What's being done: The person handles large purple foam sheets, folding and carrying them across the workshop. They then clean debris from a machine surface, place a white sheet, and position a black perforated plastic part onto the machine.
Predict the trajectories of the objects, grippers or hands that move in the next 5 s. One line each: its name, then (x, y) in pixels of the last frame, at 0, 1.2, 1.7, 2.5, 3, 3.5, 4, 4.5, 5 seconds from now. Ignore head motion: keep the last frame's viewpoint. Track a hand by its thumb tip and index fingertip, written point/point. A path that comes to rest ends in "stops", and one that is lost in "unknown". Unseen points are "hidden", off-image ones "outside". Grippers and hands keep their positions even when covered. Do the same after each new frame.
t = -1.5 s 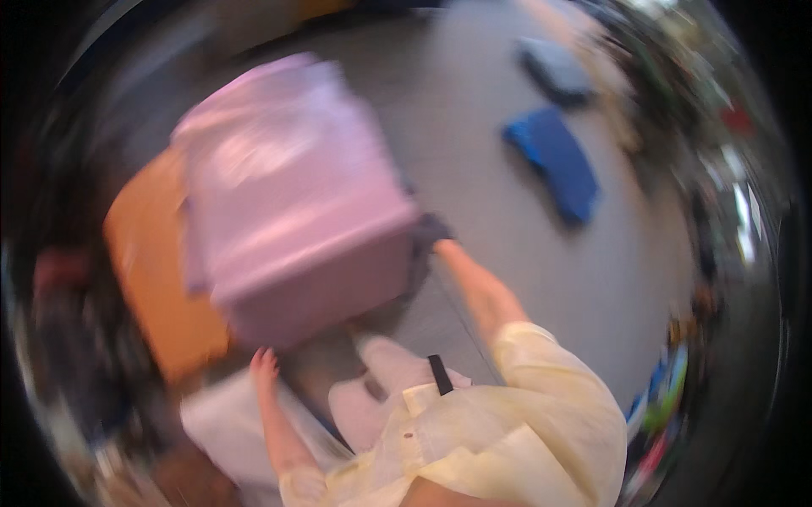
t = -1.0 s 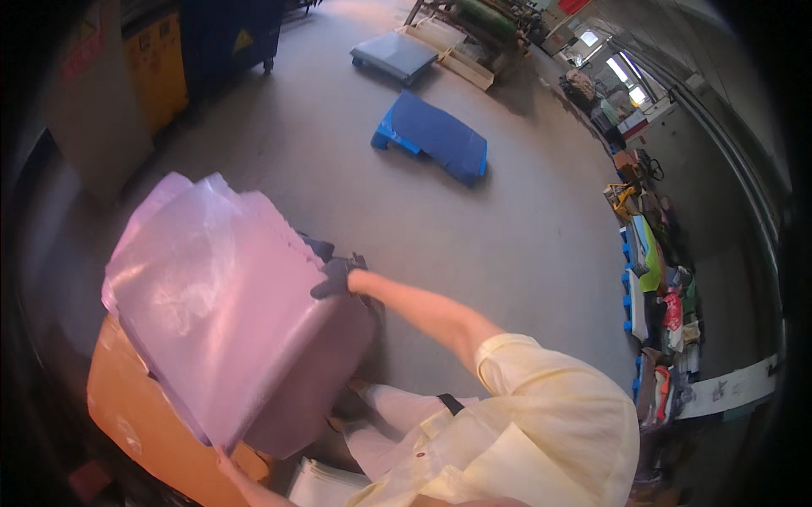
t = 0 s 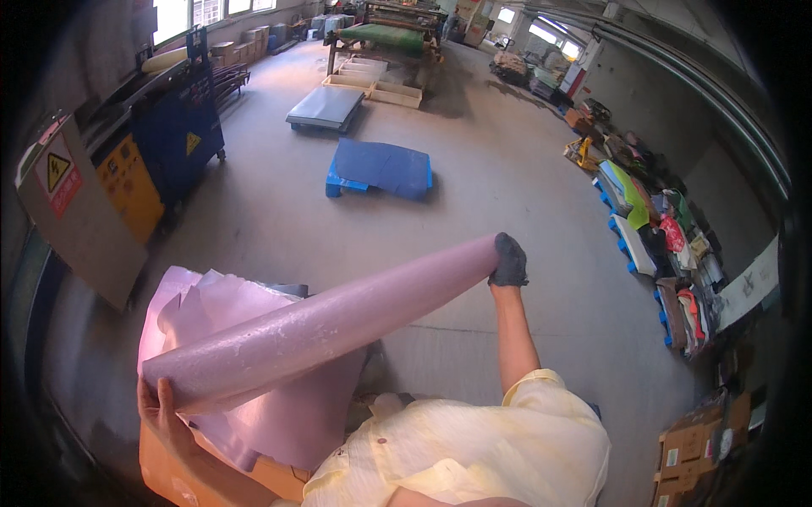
scuffed purple foam sheet: (324, 327) (283, 330) (236, 331) (260, 362) (265, 372) (315, 368) (337, 366) (333, 354) (338, 334)
plain purple foam sheet: (298, 412) (298, 412) (298, 412) (298, 412) (277, 440) (238, 438) (229, 418) (199, 383) (219, 395)
left hand: (159, 380)/(150, 364) (142, 440)/(146, 432) (154, 437)/(149, 433) (299, 455)/(295, 469) (278, 455)/(286, 455) (312, 465)/(318, 462) (296, 450)/(302, 448) (258, 419)/(266, 410) (294, 414)/(287, 401)
right hand: (499, 238)/(495, 234) (377, 224)/(376, 202) (315, 277)/(316, 267) (319, 321)/(327, 323) (319, 341)/(323, 339) (406, 253)/(403, 256) (441, 263)/(440, 269) (450, 248)/(447, 256) (441, 224)/(444, 234)

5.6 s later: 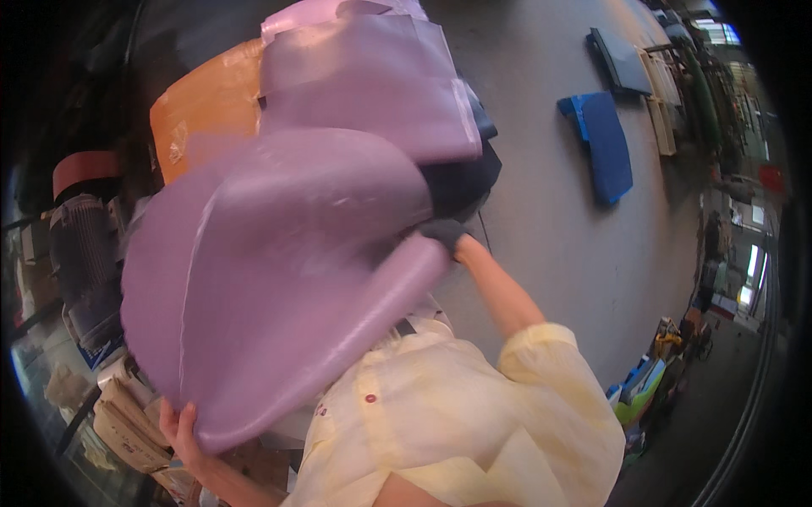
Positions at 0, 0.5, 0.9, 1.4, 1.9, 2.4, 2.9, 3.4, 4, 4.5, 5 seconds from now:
scuffed purple foam sheet: (304, 279) (251, 359) (278, 363) (278, 378) (267, 392) (299, 304) stops
plain purple foam sheet: (159, 279) (160, 394) (226, 427) (251, 437) (268, 449) (268, 430) (270, 403) (273, 364) stops
folded glossy purple foam sheets: (362, 89) (362, 89) (362, 89) (362, 89) (362, 89) (362, 89) (362, 89) (362, 89) (362, 89) (373, 122) (370, 142)
left hand: (184, 406)/(172, 394) (221, 456)/(204, 441) (285, 450)/(273, 445) (307, 451)/(302, 447) (313, 486)/(310, 481) (272, 301)/(274, 289) (327, 260)/(326, 256) (365, 283)/(362, 277) (336, 303)/(332, 299) (348, 335)/(345, 334) (340, 295)/(336, 291)
right hand: (421, 230)/(417, 230) (359, 225)/(362, 222) (335, 222)/(340, 218) (286, 238)/(296, 225) (254, 340)/(250, 333) (305, 258)/(305, 251) (476, 282)/(477, 283) (471, 249)/(467, 253) (461, 219)/(465, 218) (476, 138)/(479, 141) (435, 224)/(439, 211)

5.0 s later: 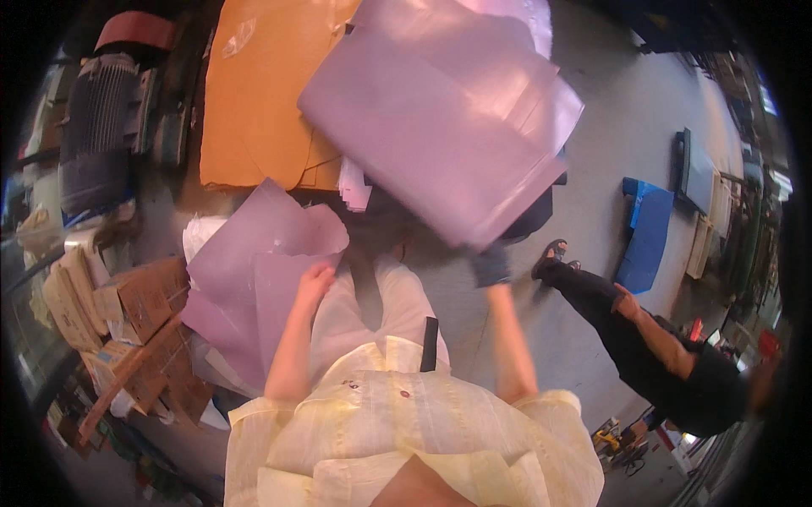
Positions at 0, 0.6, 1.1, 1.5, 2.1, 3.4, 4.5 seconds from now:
folded glossy purple foam sheets: (438, 127) (435, 104) (455, 117) (446, 122) (445, 128) (451, 126) (456, 122)
left hand: (331, 270)/(329, 263) (379, 210)/(369, 175) (412, 238)/(400, 197) (400, 253)/(423, 206) (403, 213)/(422, 188) (414, 240)/(451, 216) (421, 212)/(430, 190)
right hand: (463, 244)/(473, 233) (381, 238)/(387, 234) (411, 259)/(424, 254) (416, 247)/(425, 246) (416, 254)/(421, 251) (423, 247)/(430, 238) (431, 251)/(439, 239)

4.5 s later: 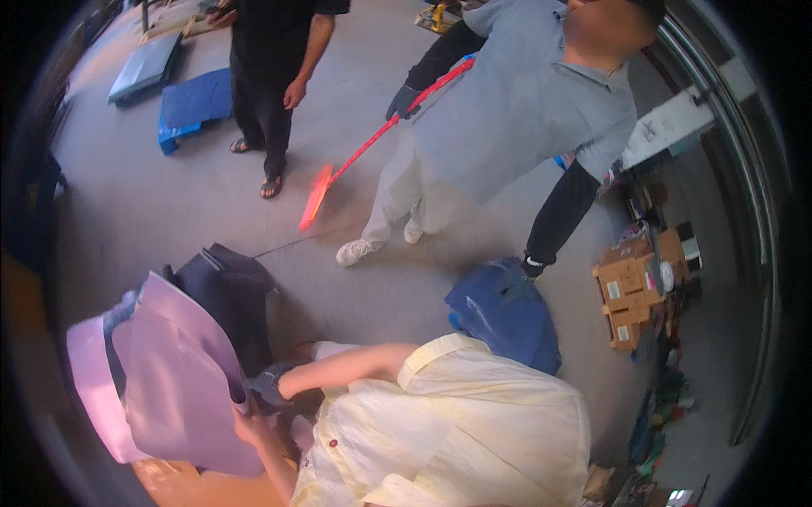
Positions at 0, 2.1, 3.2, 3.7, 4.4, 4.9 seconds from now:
scuffed purple foam sheet: (387, 447) (387, 447) (387, 447) (405, 436) (355, 418) (333, 427)
plain purple foam sheet: hidden (470, 429) (470, 429) (470, 429) (470, 429) (452, 408)
folded glossy purple foam sheets: (184, 380) (207, 398) (410, 418) hidden hidden hidden
left hand: (251, 398)/(233, 397) (324, 376)/(313, 378) (479, 406)/(484, 393) (494, 382)/(485, 372) (460, 361)/(455, 349) (463, 330)/(448, 325)
right hand: (263, 400)/(254, 392) (237, 320)/(239, 320) (336, 434)/(320, 439) (318, 438)/(310, 441) (316, 445)/(321, 446) (310, 463)/(312, 465)

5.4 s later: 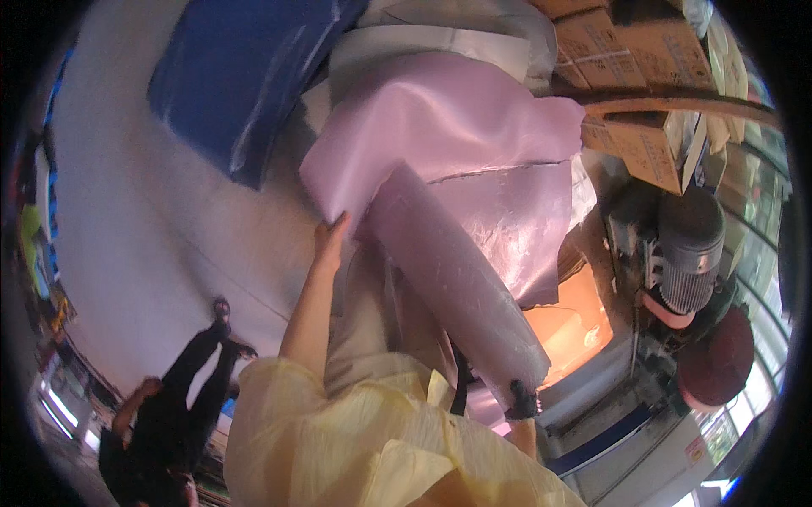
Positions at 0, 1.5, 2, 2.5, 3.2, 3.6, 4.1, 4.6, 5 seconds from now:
scuffed purple foam sheet: (476, 253) (291, 148) (151, 107) (136, 125) hidden hidden hidden hidden hidden
right hand: (514, 391)/(522, 374) (187, 139)/(221, 115) (66, 170)/(85, 175) (39, 164)/(51, 170) unknown

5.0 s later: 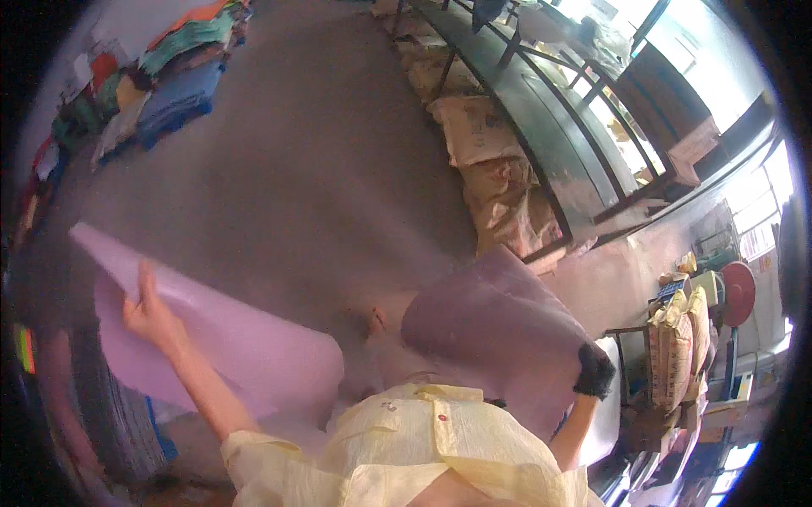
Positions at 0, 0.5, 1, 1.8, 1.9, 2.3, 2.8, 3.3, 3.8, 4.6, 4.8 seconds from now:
scuffed purple foam sheet: (501, 330) (415, 155) (358, 49) (340, 4) (338, 3) outside outside outside outside outside outside
plain purple foam sheet: (222, 336) (173, 148) (248, 38) outside outside outside outside outside outside outside outside
left hand: (138, 271)/(134, 269) (121, 121)/(119, 130) (214, 13)/(211, 18) outside outside outside outside outside outside stops
right hand: (586, 345)/(583, 347) (469, 111)/(476, 121) (394, 31)/(399, 37) outside outside outside outside outside outside outside outside

